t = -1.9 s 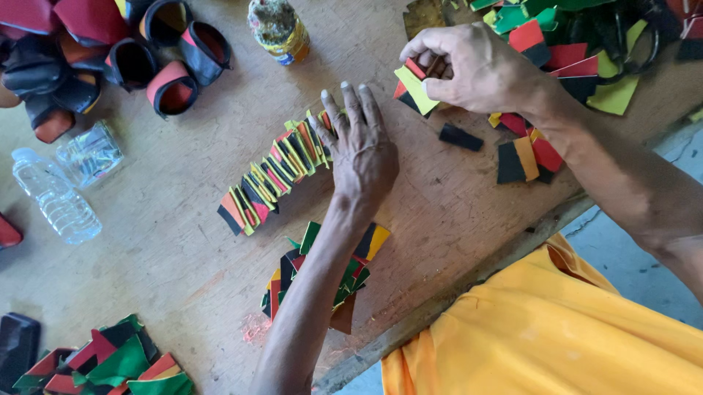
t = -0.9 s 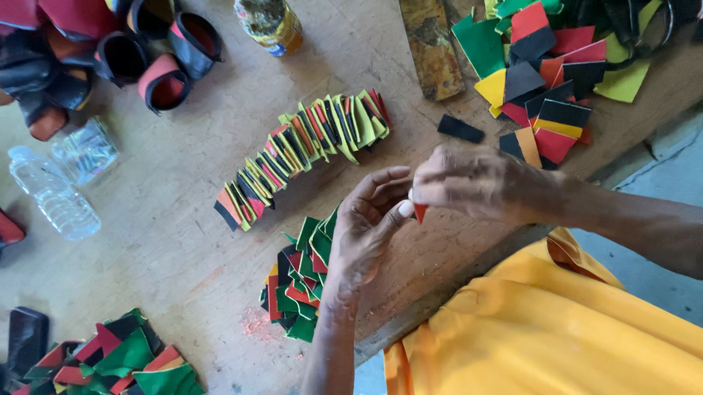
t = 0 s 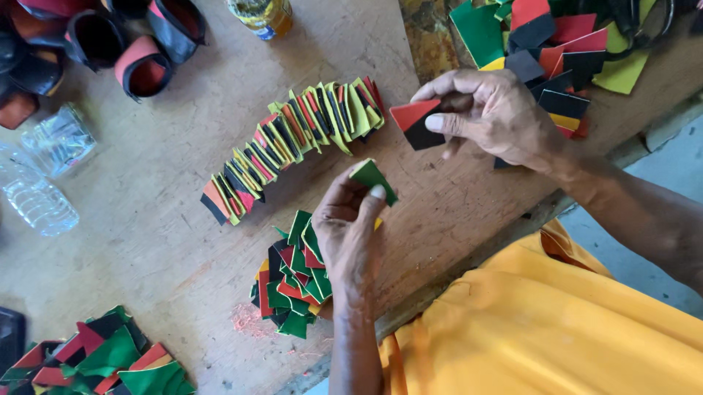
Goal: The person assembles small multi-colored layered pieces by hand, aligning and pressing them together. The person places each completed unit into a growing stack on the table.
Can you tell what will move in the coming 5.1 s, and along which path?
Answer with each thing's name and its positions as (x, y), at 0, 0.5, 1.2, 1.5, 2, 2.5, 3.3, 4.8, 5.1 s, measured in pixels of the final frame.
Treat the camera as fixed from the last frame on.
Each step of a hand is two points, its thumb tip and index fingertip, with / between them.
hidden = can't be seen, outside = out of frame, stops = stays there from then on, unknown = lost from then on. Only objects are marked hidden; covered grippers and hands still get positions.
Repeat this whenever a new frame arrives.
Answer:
red and black leather piece: (418, 123) (404, 144) (399, 146) (398, 146) (398, 146) (399, 144) (406, 140) stops
green leather piece with yellow back: (375, 180) (380, 159) (377, 158) (375, 156) (375, 153) (374, 150) (375, 152) (381, 149) (382, 148)
left hand: (380, 191)/(368, 165) (374, 164)/(369, 144) (370, 163)/(365, 143) (369, 162)/(361, 142) (372, 162)/(366, 142) (392, 170)/(372, 140) (386, 167)/(384, 154) (395, 170)/(382, 151) (397, 170)/(384, 150)
right hand: (429, 121)/(417, 102) (422, 155)/(401, 121) (416, 157)/(396, 124) (415, 158)/(395, 125) (415, 158)/(396, 123) (410, 160)/(396, 126) (407, 159)/(401, 134) stops

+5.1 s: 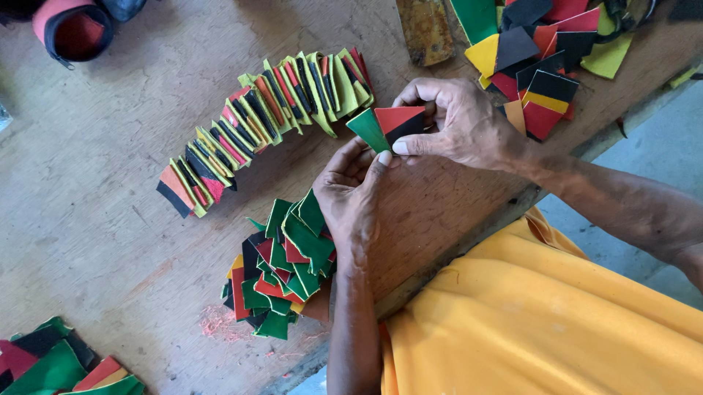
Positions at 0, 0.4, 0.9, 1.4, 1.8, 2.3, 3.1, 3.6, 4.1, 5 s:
red and black leather piece: (401, 124) (402, 129) (407, 132) (411, 134) (413, 140) (412, 147) (416, 155) (416, 156) (416, 158) (425, 164)
green leather piece with yellow back: (369, 131) (376, 139) (377, 139) (382, 144) (382, 147) (382, 153) (385, 155) (386, 155) (386, 157) (401, 167)
left hand: (387, 155)/(370, 133) (395, 157)/(385, 138) (385, 152)/(372, 130) (384, 150)/(375, 131) (382, 150)/(369, 133) (380, 153)/(367, 140) (383, 156)/(368, 135) (385, 154)/(371, 131) (383, 154)/(370, 134) (389, 154)/(383, 136)
right hand: (399, 147)/(394, 118) (401, 151)/(397, 129) (405, 150)/(400, 135) (406, 149)/(405, 130) (403, 148)/(403, 136) (402, 145)/(404, 130) (398, 143)/(400, 137) stops

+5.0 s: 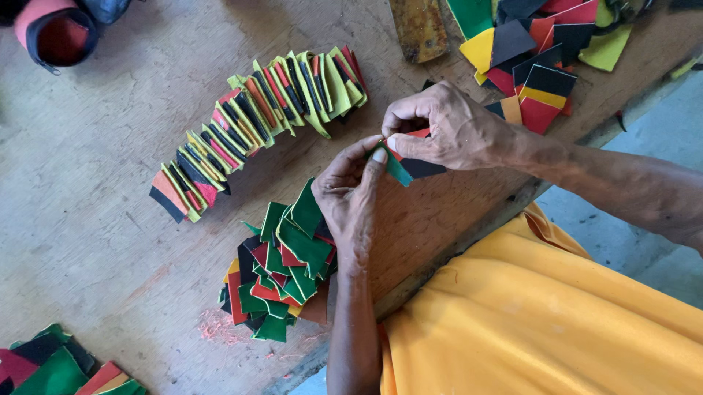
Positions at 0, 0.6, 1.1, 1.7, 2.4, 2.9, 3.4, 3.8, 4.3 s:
red and black leather piece: (418, 162) (415, 154) (414, 166) (405, 136) (402, 124) (406, 138) (420, 146) (408, 136) (405, 134)
green leather piece with yellow back: (394, 166) (389, 157) (389, 164) (386, 154) (375, 137) (380, 149) (400, 158) (398, 149) (398, 149)
left hand: (382, 153)/(375, 135) (375, 148)/(371, 138) (378, 150)/(377, 142) (378, 147)/(370, 135) (383, 150)/(369, 139) (391, 158)/(368, 131) (399, 165)/(379, 134) (405, 166)/(395, 154) (404, 170)/(396, 157)
right hand: (391, 143)/(393, 138) (394, 142)/(391, 134) (389, 150)/(395, 143) (401, 146)/(397, 130) (401, 145)/(388, 120) (427, 101)/(412, 91) (428, 98)/(443, 83) (405, 152)/(419, 140) (398, 146)/(411, 140)

